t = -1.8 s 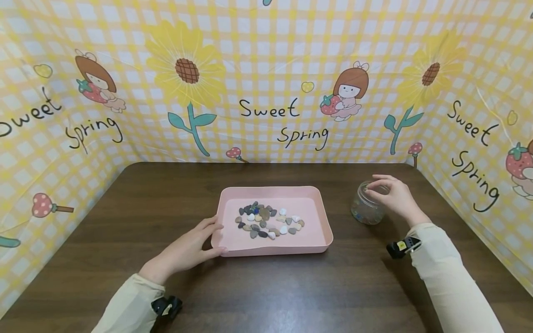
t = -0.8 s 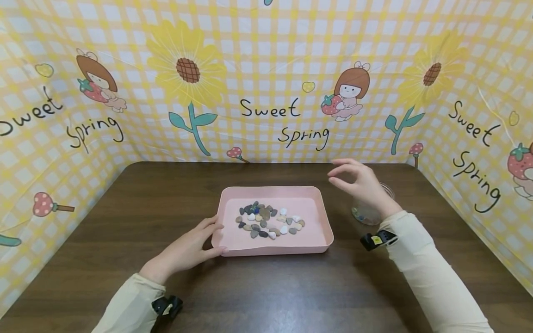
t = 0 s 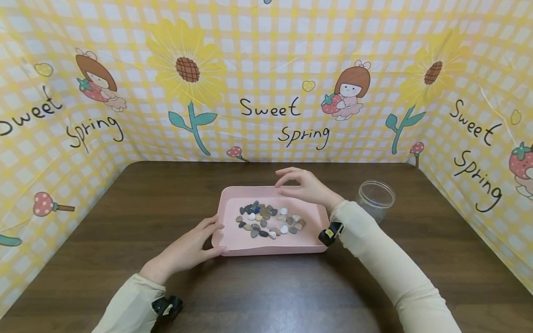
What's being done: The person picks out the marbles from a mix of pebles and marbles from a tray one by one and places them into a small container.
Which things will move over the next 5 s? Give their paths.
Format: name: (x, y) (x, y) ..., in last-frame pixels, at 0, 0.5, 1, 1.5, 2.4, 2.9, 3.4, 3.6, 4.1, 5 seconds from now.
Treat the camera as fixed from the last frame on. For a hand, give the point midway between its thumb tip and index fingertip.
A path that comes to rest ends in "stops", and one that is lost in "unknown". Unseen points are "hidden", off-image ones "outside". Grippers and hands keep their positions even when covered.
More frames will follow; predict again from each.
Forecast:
dark blue marble: (257, 211) (257, 211) (257, 211) (256, 211) (256, 210) (261, 202) (269, 199) (271, 198) (278, 195) (298, 189)
right hand: (269, 189) (256, 195) (248, 202) (248, 209) (249, 208) (253, 202) (261, 197) (264, 196) (271, 193) (290, 188)

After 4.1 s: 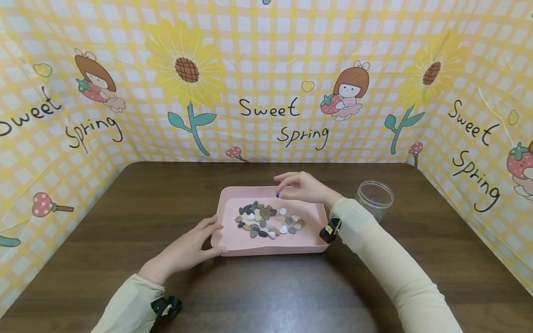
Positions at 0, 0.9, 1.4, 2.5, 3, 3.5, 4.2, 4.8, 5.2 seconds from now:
dark blue marble: (277, 195) (297, 189) (317, 187) (364, 182) (371, 182) hidden hidden hidden hidden
right hand: (270, 194) (289, 188) (308, 188) (354, 182) (361, 182) (365, 184) (330, 170) (284, 177) (264, 183)

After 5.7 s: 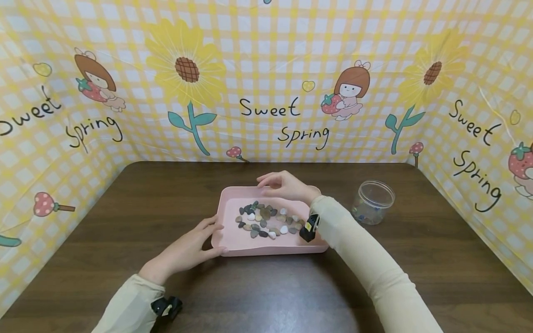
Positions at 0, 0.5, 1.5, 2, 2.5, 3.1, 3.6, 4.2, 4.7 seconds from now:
clear green marble: (253, 211) (253, 211) (253, 209) (253, 205) (257, 200) (267, 193) (277, 188) (293, 183) (313, 178)
right hand: (252, 190) (247, 198) (245, 208) (246, 203) (249, 196) (258, 191) (269, 188) (285, 181) (303, 177)

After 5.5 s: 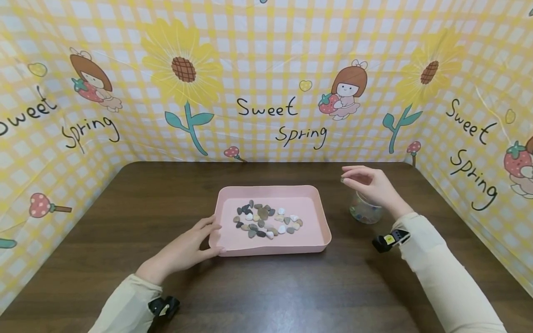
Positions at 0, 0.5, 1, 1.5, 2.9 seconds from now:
clear green marble: (342, 180) (363, 179) (375, 182) (378, 186) hidden
right hand: (333, 179) (353, 178) (365, 180) (368, 185) (366, 173)

